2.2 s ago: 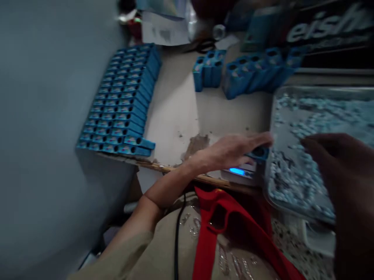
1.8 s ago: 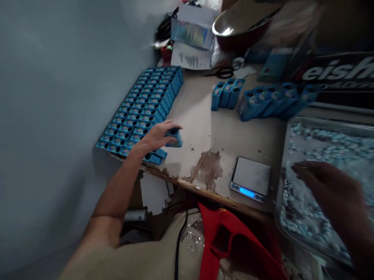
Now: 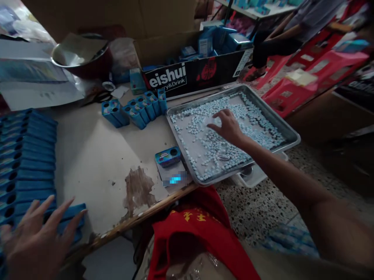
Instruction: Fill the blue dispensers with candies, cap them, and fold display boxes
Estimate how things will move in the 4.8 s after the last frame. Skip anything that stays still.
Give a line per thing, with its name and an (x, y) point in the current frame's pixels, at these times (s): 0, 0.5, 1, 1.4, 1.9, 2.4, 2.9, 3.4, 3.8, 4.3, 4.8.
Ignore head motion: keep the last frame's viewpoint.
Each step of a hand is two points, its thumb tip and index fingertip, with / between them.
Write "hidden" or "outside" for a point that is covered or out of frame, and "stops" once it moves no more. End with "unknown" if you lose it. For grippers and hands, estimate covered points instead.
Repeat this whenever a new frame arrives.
blue candy dispenser: (168, 157) (168, 157) (168, 157) (168, 157) (184, 146) (191, 140) (177, 147) (167, 164) (170, 164) stops
handful of light blue candies: hidden hidden hidden (218, 133) (203, 127) (206, 119) hidden hidden hidden hidden hidden
right hand: (208, 125)/(211, 119) (210, 108)/(218, 101) unknown

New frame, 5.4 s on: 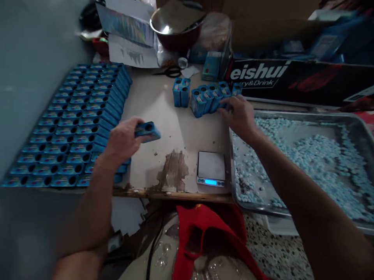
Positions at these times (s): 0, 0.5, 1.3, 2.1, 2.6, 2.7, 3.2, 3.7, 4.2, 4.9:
blue candy dispenser: (147, 131) (112, 152) (122, 148) (125, 151) stops
blue candy dispenser: (198, 103) (204, 122) (218, 161) stops
handful of light blue candies: hidden hidden hidden hidden hidden (279, 163) (262, 167) (263, 168) (268, 168) (273, 168)
left hand: (151, 138)/(146, 125) (115, 152)/(122, 143) (127, 150)/(125, 135) (163, 156)/(160, 148) (184, 170)/(186, 164) (190, 170)/(192, 161) (203, 167)/(200, 152) (194, 166)/(193, 157) (187, 167)/(188, 158) (187, 163)/(186, 154)

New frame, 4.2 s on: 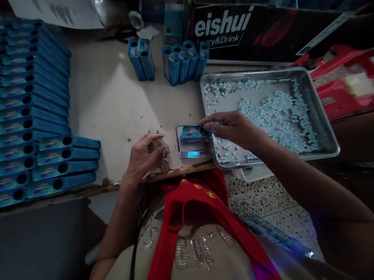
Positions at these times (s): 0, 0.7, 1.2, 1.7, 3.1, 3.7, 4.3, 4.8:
blue candy dispenser: (195, 134) (195, 134) (195, 134) (199, 134) (82, 136) hidden hidden hidden
blue candy dispenser: (147, 59) (147, 59) (147, 59) (147, 59) (185, 135) (194, 136) stops
handful of light blue candies: (238, 129) (243, 129) (230, 123) hidden hidden hidden hidden hidden
left hand: (165, 147)/(164, 137) (164, 142)/(162, 134) (175, 144)/(168, 132) (202, 140)/(203, 125) (89, 135)/(84, 121) (144, 141)/(143, 131) (183, 148)/(175, 123) (190, 143)/(187, 128)
right hand: (201, 128)/(200, 131) (238, 119)/(241, 123) (222, 116)/(223, 119) (220, 105)/(217, 112) (210, 128)/(198, 138) unknown

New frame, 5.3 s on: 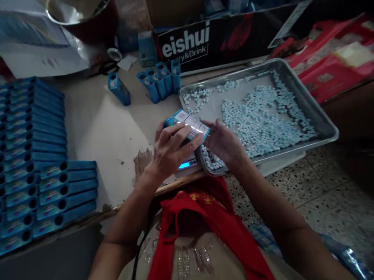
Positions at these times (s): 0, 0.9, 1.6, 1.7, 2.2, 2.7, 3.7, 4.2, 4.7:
blue candy dispenser: (188, 128) (67, 133) (66, 171) (73, 169) (68, 163) (64, 158) stops
blue candy dispenser: (119, 89) (119, 89) (139, 110) (153, 123) (180, 146) (180, 146) (184, 145) (211, 129) (194, 128)
handful of light blue candies: hidden hidden hidden hidden hidden hidden (225, 120) (234, 110) (237, 115)
left hand: (188, 140)/(200, 136) (75, 137)/(65, 123) (74, 164)/(75, 154) (80, 163)/(84, 158) (91, 166)/(91, 150) (135, 165)/(136, 154) (187, 153)/(180, 141) (212, 137)/(210, 121) (200, 136)/(189, 124)
right hand: (216, 117)/(202, 123) (147, 98)/(142, 96) (138, 111)/(146, 106) (156, 123)/(159, 119) (209, 138)/(211, 124) (208, 146)/(203, 140) (225, 104)/(223, 119) (247, 82)/(230, 104) (240, 98)/(240, 108)

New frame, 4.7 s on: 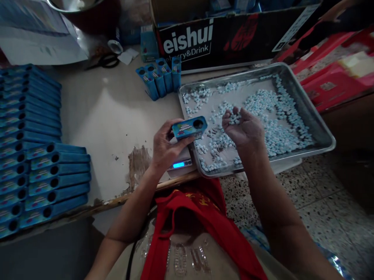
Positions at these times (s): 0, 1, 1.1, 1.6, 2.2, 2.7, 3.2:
blue candy dispenser: (189, 128) (177, 150) stops
handful of light blue candies: (234, 118) (215, 137) (213, 135) (187, 137) hidden hidden hidden
left hand: (194, 138)/(185, 124) (147, 155)/(137, 145) (148, 156)/(138, 144) (152, 159)/(142, 146) (151, 162)/(147, 152) (154, 162)/(148, 151) (168, 167)/(156, 145)
right hand: (237, 101)/(237, 110) (211, 133)/(213, 132) (208, 136)/(209, 133) (177, 142)/(182, 142) (170, 148)/(175, 149) (183, 134)/(183, 135) unknown

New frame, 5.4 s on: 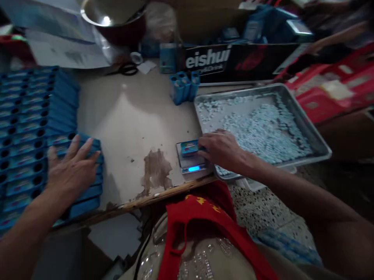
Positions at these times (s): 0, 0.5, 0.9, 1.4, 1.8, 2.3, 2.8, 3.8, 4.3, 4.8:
blue candy dispenser: (191, 148) (198, 145) (198, 145) (198, 145) (198, 145) (198, 145) (209, 137) (196, 144) (195, 148) (195, 148)
right hand: (196, 151)/(201, 153) (238, 150)/(245, 124) (234, 137)/(235, 133) (242, 131)/(249, 132) (242, 130)/(247, 131) (217, 143)/(219, 141) (222, 140)/(220, 139) (224, 132)/(220, 131) (234, 129)/(232, 128) (226, 133)/(225, 136)

